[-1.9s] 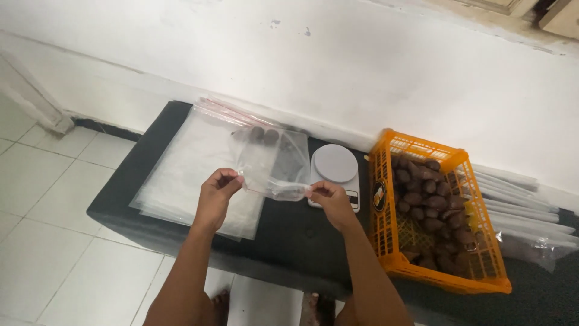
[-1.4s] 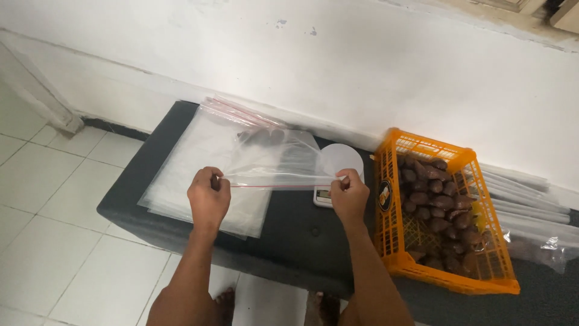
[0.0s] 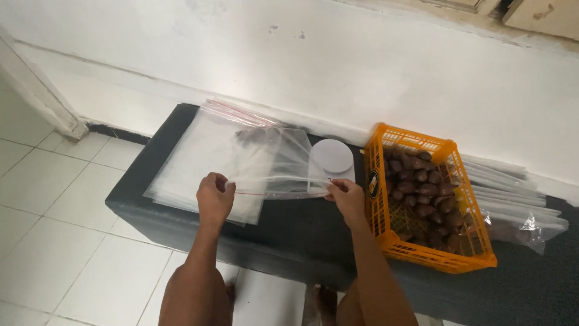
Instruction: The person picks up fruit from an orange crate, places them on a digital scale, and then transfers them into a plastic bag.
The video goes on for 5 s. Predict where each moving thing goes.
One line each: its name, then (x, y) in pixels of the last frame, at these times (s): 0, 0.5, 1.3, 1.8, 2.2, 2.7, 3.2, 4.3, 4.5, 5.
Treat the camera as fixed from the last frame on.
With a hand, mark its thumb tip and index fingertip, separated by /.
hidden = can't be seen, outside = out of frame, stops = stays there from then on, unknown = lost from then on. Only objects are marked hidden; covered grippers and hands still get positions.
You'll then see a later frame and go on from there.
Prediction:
clear zip bag containing brown fruit: (275, 164) (282, 169) (280, 162) (281, 169) (279, 170) (274, 173) (273, 176) (274, 180) (273, 184) (268, 184)
left hand: (229, 184)/(225, 181) (259, 194)/(255, 186) (229, 186)/(227, 183) (236, 184)/(238, 180) (231, 192)/(234, 179) (228, 198)/(227, 195) (226, 212)/(230, 204) (225, 225)/(230, 200) (224, 235)/(226, 212) (267, 235)/(268, 226)
right hand: (327, 186)/(330, 182) (322, 191)/(322, 185) (344, 186)/(346, 185) (338, 185)/(337, 182) (338, 191)/(338, 189) (332, 197)/(334, 202) (331, 211)/(332, 205) (329, 225)/(324, 194) (324, 230)/(323, 203) (295, 230)/(297, 223)

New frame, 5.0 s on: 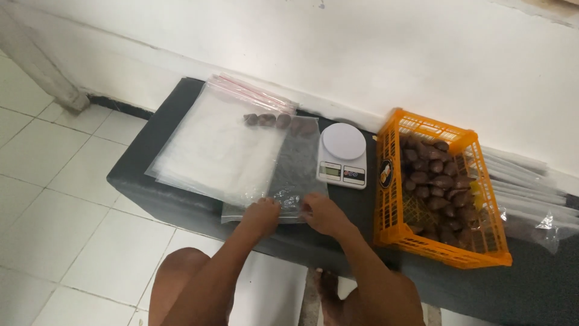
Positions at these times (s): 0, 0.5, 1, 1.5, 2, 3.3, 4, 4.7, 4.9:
left hand: (272, 221)/(273, 212) (272, 225)/(275, 214) (284, 189)/(280, 173) (281, 150)/(275, 129) (277, 159)/(269, 142) (274, 154)/(265, 141) (286, 196)/(281, 174) (258, 221)/(270, 214) (261, 224)/(268, 217)
right hand: (302, 217)/(304, 210) (298, 231)/(300, 217) (298, 188)/(300, 173) (281, 146)/(297, 125) (280, 159)/(289, 142) (276, 159)/(287, 141) (282, 202)/(289, 177) (304, 229)/(304, 222) (304, 224)/(307, 222)

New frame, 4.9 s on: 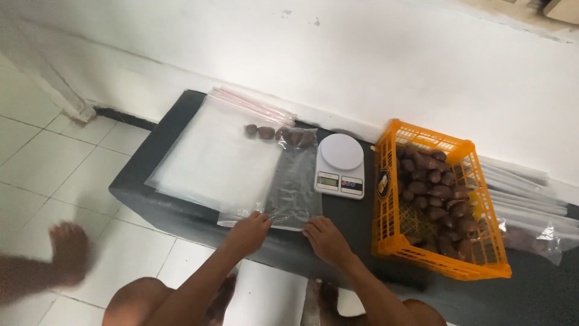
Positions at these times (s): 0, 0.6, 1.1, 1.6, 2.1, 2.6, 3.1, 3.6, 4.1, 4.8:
left hand: (259, 233)/(267, 226) (249, 218)/(244, 221) (241, 223)/(241, 218) (234, 224)/(239, 220) (229, 214)/(229, 213) (254, 217)/(261, 208) (247, 223)/(252, 213) (241, 213)/(243, 207) (232, 208)/(233, 201) (226, 201)/(230, 194)
right hand: (302, 234)/(305, 231) (307, 221)/(311, 217) (312, 219)/(312, 221) (315, 221)/(308, 220) (315, 217)/(313, 214) (315, 216)/(305, 209) (308, 223)/(303, 217) (312, 212)/(309, 212) (317, 218)/(310, 211) (320, 203)/(320, 201)

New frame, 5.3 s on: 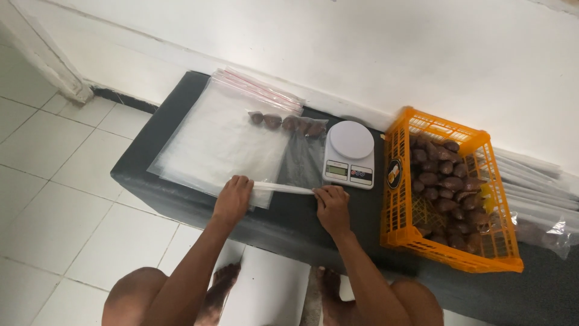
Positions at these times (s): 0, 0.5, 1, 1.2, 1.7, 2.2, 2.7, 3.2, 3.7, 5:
left hand: (245, 195)/(250, 185) (250, 188)/(252, 177) (244, 168)/(250, 163) (249, 167)/(248, 163) (251, 159)/(251, 164) (257, 155)/(257, 157) (258, 152)/(259, 153) (248, 151)/(256, 149) (263, 155)/(257, 164) (275, 170)/(275, 166)
right hand: (317, 194)/(314, 192) (320, 195)/(315, 186) (330, 167)/(325, 166) (319, 179)/(319, 165) (327, 160)/(327, 163) (320, 163)/(321, 155) (333, 160)/(323, 154) (338, 158)/(334, 149) (313, 171)/(308, 165) (309, 169)/(301, 165)

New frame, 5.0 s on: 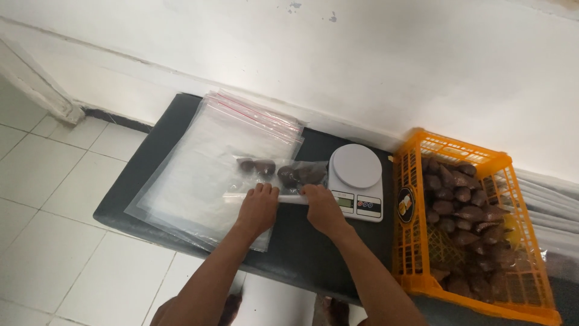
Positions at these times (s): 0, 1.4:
left hand: (274, 203)/(274, 198) (275, 183)/(277, 176)
right hand: (312, 199)/(303, 195) (316, 180)/(306, 179)

